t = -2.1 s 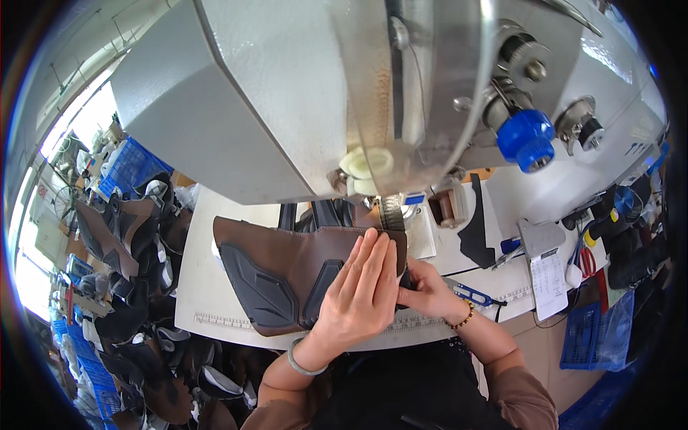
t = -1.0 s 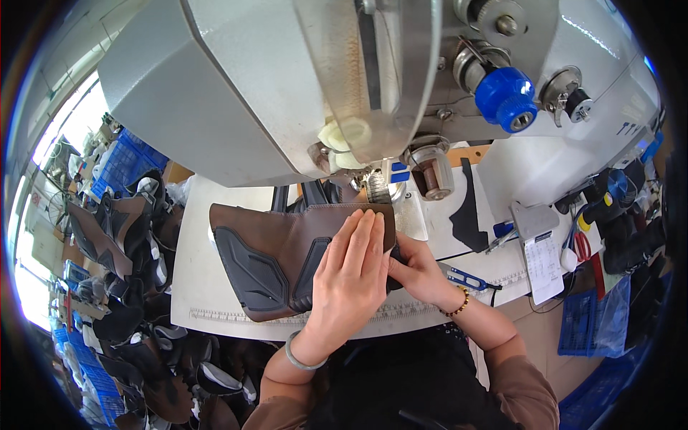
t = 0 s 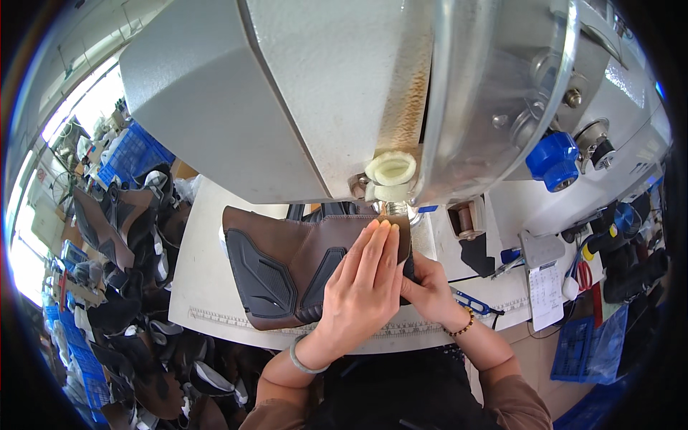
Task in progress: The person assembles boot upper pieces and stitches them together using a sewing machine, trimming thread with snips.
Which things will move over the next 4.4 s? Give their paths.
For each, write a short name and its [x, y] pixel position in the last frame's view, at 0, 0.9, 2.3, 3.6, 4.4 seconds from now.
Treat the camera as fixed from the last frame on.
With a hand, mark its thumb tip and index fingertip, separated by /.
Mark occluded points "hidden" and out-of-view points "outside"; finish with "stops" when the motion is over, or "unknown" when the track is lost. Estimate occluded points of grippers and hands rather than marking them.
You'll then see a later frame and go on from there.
brown leather boot upper with black panels: [314, 263] [308, 249] [314, 220] [356, 209] hidden
left hand: [395, 266]/[392, 232] [384, 259]/[385, 229] [362, 240]/[379, 226] [353, 228]/[367, 223] [350, 224]/[365, 215]
right hand: [389, 282]/[381, 255] [382, 285]/[373, 250] [446, 225]/[435, 205] [431, 223]/[415, 218] [428, 220]/[415, 209]

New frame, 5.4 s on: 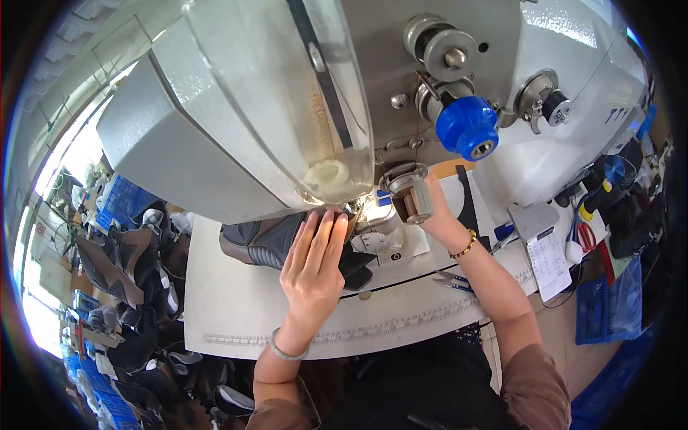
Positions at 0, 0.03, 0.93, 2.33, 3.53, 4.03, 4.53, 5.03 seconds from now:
brown leather boot upper with black panels: [282, 236] [282, 237] [289, 275] [294, 274] [286, 267] [287, 262] [303, 272] [316, 292]
left hand: [334, 241]/[342, 220] [335, 242]/[342, 219] [359, 249]/[347, 222] [353, 260]/[339, 228] [346, 252]/[353, 230] [345, 240]/[345, 227] [336, 241]/[314, 206] [366, 246]/[334, 223]
right hand: [387, 183]/[383, 184] [387, 183]/[384, 184] [383, 181]/[380, 184] [364, 258]/[363, 259] [362, 281]/[359, 258] [359, 271]/[362, 260] [359, 268]/[356, 260] [383, 255]/[372, 249]

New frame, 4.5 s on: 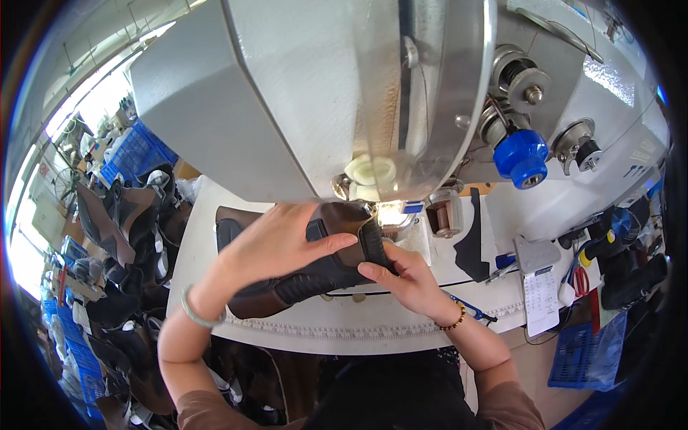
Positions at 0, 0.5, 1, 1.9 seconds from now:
brown leather boot upper with black panels: [306, 263] [315, 286] [312, 286] [337, 308]
left hand: [347, 239]/[331, 200] [375, 249]/[346, 220] [370, 254]/[349, 209] [373, 241]/[362, 193]
right hand: [363, 270]/[361, 262] [389, 261]/[379, 253] [396, 249]/[379, 240] [408, 245]/[426, 223]

